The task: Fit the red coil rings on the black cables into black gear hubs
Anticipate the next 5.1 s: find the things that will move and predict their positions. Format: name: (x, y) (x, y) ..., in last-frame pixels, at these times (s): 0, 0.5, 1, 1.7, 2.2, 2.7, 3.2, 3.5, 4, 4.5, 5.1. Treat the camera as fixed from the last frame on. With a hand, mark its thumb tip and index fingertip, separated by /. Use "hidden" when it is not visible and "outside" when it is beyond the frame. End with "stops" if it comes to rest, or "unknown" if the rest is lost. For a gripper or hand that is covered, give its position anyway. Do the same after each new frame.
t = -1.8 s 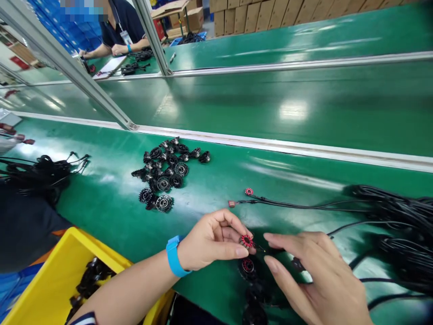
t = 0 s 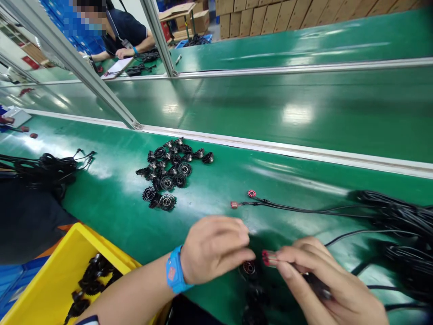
black cable with red coil ring: (269, 259) outside (264, 239) (243, 237) (247, 236) (251, 235) (251, 237) (251, 236) (249, 234) (247, 243) (247, 243)
black cable with red coil ring: (234, 205) (234, 205) (234, 205) (234, 205) (234, 205) (234, 205) (234, 205) (234, 205) (234, 205) (240, 211) (250, 220)
black gear hub: hidden hidden (238, 230) (243, 239) (247, 239) (250, 236) (252, 237) (250, 236) (249, 235) (247, 243) (247, 243)
thin dark-handled screwdriver: (318, 286) (363, 255) (305, 274) (306, 235) (306, 237) (306, 239) (306, 241) (291, 236) (289, 241) (320, 227) (313, 239)
left hand: (243, 249)/(247, 238) (188, 184)/(183, 169) (241, 246)/(252, 209) (251, 259)/(259, 211) (255, 262)/(255, 214) (254, 251)/(252, 243) (251, 250)/(252, 243) (250, 248)/(251, 243) (252, 249)/(247, 235) (237, 217)/(237, 205) (257, 231)/(249, 216)
right hand: (285, 264)/(280, 263) (406, 256)/(399, 271) (280, 246)/(272, 239) (270, 255)/(246, 241) unknown

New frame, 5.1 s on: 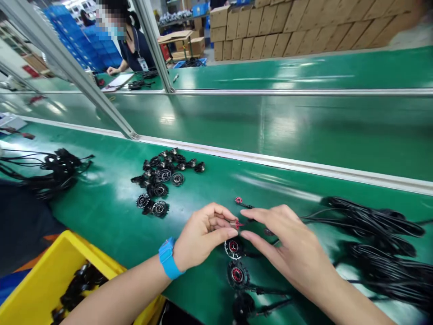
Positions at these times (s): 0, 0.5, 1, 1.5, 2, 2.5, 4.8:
black cable with red coil ring: (235, 224) (240, 231) (284, 224) (333, 212) (237, 221) stops
black gear hub: (177, 179) (177, 179) (178, 179) (216, 214) (229, 221) (231, 220) (233, 225)
thin dark-handled screwdriver: (283, 237) (278, 247) (301, 218) (307, 215) (273, 218) (279, 216) hidden
left hand: (240, 233)/(234, 220) (245, 235)/(238, 224) (185, 184)/(178, 170) (218, 221)/(224, 204) (225, 231)/(237, 205) (232, 232)/(239, 204) (231, 230)/(234, 231)
right hand: (248, 231)/(243, 215) (254, 233)/(245, 226) (283, 220)/(281, 224) (321, 207)/(316, 222) (243, 223)/(237, 220) (251, 226)/(236, 220) unknown

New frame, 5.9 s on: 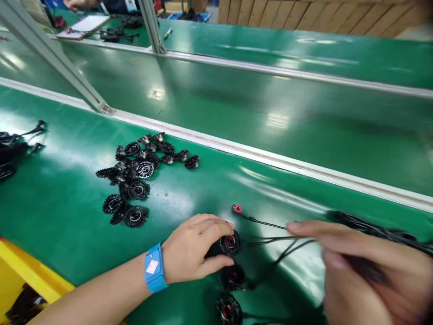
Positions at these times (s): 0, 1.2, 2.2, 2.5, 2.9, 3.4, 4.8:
black cable with red coil ring: (229, 242) hidden (224, 191) stops
black cable with red coil ring: (237, 209) (237, 209) (235, 240) (236, 246) (238, 256) (313, 242) (232, 238)
black gear hub: (229, 242) hidden (224, 191) stops
black gear hub: (192, 162) (192, 162) (192, 162) (192, 162) (192, 162) (192, 162) (226, 238)
thin dark-handled screwdriver: (345, 257) (341, 270) hidden hidden hidden (327, 247) (294, 239)
left hand: (234, 266)/(234, 235) (243, 243)/(243, 245) (242, 253)/(236, 230) (246, 264)/(234, 236) (248, 274)/(235, 249) (198, 172)/(194, 155) (244, 266)/(244, 220)
right hand: (300, 242)/(290, 233) (257, 294)/(252, 281) (254, 252)/(246, 242) (250, 260)/(248, 248) (256, 262)/(248, 253) (324, 243)/(308, 245) (246, 245)/(238, 240)

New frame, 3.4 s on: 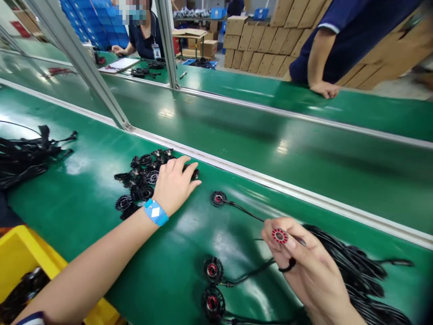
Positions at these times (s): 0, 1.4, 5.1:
black cable with red coil ring: (279, 236) (222, 239) (217, 230)
black gear hub: (194, 173) (217, 239) (217, 230)
thin dark-handled screwdriver: (288, 239) (270, 239) hidden
left hand: (198, 181)/(196, 168) (231, 263)/(233, 224) outside
right hand: (285, 235)/(276, 239) (232, 245)/(227, 240) outside/(414, 276)

